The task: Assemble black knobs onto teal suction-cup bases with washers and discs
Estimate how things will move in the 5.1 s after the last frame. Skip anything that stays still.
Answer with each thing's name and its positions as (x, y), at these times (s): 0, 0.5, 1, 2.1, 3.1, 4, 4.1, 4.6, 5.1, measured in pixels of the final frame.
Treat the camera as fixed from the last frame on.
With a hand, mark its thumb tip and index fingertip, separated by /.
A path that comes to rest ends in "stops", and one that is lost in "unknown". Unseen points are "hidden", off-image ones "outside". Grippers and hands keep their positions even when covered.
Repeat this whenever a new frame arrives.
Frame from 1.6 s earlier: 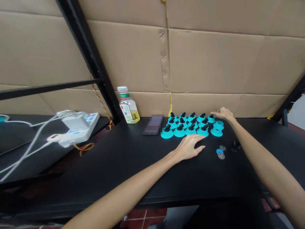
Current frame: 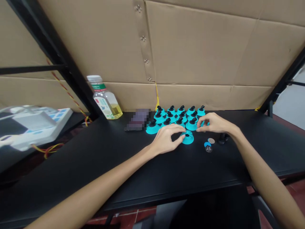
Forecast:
perforated metal disc: (209, 149) (208, 149) (206, 136) (190, 130) (190, 132) hidden hidden hidden hidden
blue washer: (207, 145) (207, 145) (205, 140) (201, 133) hidden (200, 133) (200, 133) (201, 130) (200, 130)
left hand: (185, 136)/(188, 134) (190, 142)/(192, 136) (190, 141)/(192, 136) (189, 130)/(190, 132) (182, 132)/(186, 132) (192, 143)/(194, 136) (192, 143)/(193, 136) (191, 142)/(193, 136) (190, 139)/(192, 127)
right hand: (197, 131)/(199, 131) (209, 152)/(206, 144) (203, 139)/(205, 138) (192, 130)/(191, 132) (190, 133)/(189, 132) (200, 135)/(200, 133) (200, 135)/(199, 132) (203, 128)/(200, 130) (201, 128)/(201, 130)

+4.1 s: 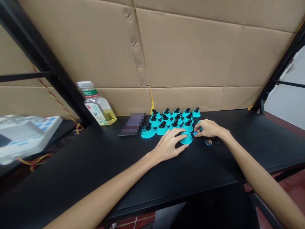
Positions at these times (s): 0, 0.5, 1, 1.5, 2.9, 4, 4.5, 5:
blue washer: (195, 134) (196, 131) (195, 132) (187, 133) hidden (191, 128) (188, 127) (188, 131)
left hand: (187, 145)/(189, 138) (187, 144)/(188, 138) (186, 141)/(187, 129) (185, 140)/(186, 130) (186, 143)/(188, 137) (186, 143)/(188, 137) (185, 140)/(186, 126) (186, 138)/(186, 126)
right hand: (196, 136)/(195, 134) (198, 129)/(196, 131) (196, 129)/(197, 132) (186, 132)/(188, 133) (202, 140)/(200, 136) (193, 127)/(194, 127) (189, 124)/(189, 125) (188, 128)/(190, 130)

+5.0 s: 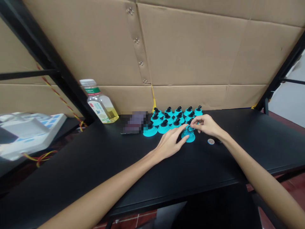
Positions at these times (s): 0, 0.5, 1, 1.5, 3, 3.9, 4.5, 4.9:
perforated metal disc: (211, 141) (211, 141) (211, 141) (211, 141) (211, 141) (200, 133) (200, 130) (198, 129)
blue washer: hidden hidden hidden hidden (211, 143) (201, 136) stops
left hand: (188, 136)/(188, 125) (188, 139)/(188, 132) (188, 139)/(189, 134) (188, 139)/(189, 133) (188, 141)/(190, 135) stops
right hand: (190, 126)/(192, 128) (189, 129)/(189, 131) (190, 132)/(187, 133) (193, 131)/(190, 131) (206, 132)/(204, 131) (198, 135)/(199, 133) (199, 128)/(197, 130) (197, 128)/(198, 130)

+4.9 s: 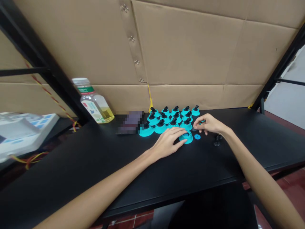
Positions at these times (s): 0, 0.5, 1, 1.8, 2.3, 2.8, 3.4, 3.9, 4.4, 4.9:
teal suction-cup base: (186, 138) (186, 137) (186, 137) (186, 137) (187, 137) (186, 137) (186, 138) (185, 139) (178, 141) (180, 141)
black knob: (216, 142) (216, 142) (216, 142) (216, 142) (216, 141) (205, 129) (194, 124) (184, 132) (177, 133) (179, 134)
black knob: (221, 134) (221, 134) (221, 134) (221, 134) (219, 133) (203, 135) (202, 136) (202, 136) (202, 136) hidden
left hand: (186, 140)/(188, 133) (185, 139)/(187, 126) (185, 140)/(187, 127) (185, 139)/(187, 128) (185, 139)/(188, 128) (185, 139)/(188, 128) (186, 139)/(187, 124) (185, 139)/(185, 125) (181, 141)/(180, 124) (181, 142)/(179, 123)
right hand: (193, 128)/(194, 129) (197, 125)/(196, 127) (203, 127)/(200, 129) (212, 122)/(215, 124) (217, 145)/(214, 137) (201, 135)/(202, 133) (193, 124)/(192, 123) (186, 133)/(181, 133) (179, 136)/(174, 135) (181, 135)/(176, 134)

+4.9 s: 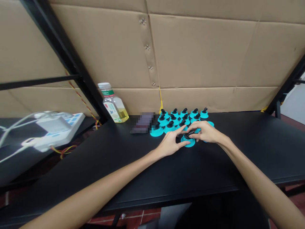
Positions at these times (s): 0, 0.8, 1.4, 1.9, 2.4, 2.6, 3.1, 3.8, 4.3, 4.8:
right hand: (190, 136)/(185, 135) (190, 135)/(189, 138) (188, 137)/(187, 137) (186, 133)/(191, 135) (186, 127)/(193, 133) (184, 126)/(195, 135) (191, 132)/(194, 134) (188, 130)/(191, 133) (183, 133)/(190, 136) (189, 125)/(197, 134)

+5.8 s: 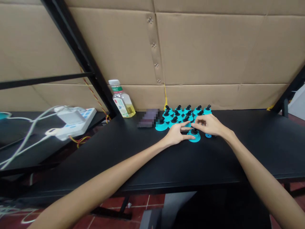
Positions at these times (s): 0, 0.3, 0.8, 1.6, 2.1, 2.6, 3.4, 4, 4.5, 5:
right hand: (192, 124)/(198, 129) (192, 132)/(192, 131) (190, 128)/(192, 127) (189, 127)/(193, 129) (192, 129)/(199, 130) (191, 129)/(202, 133) stops

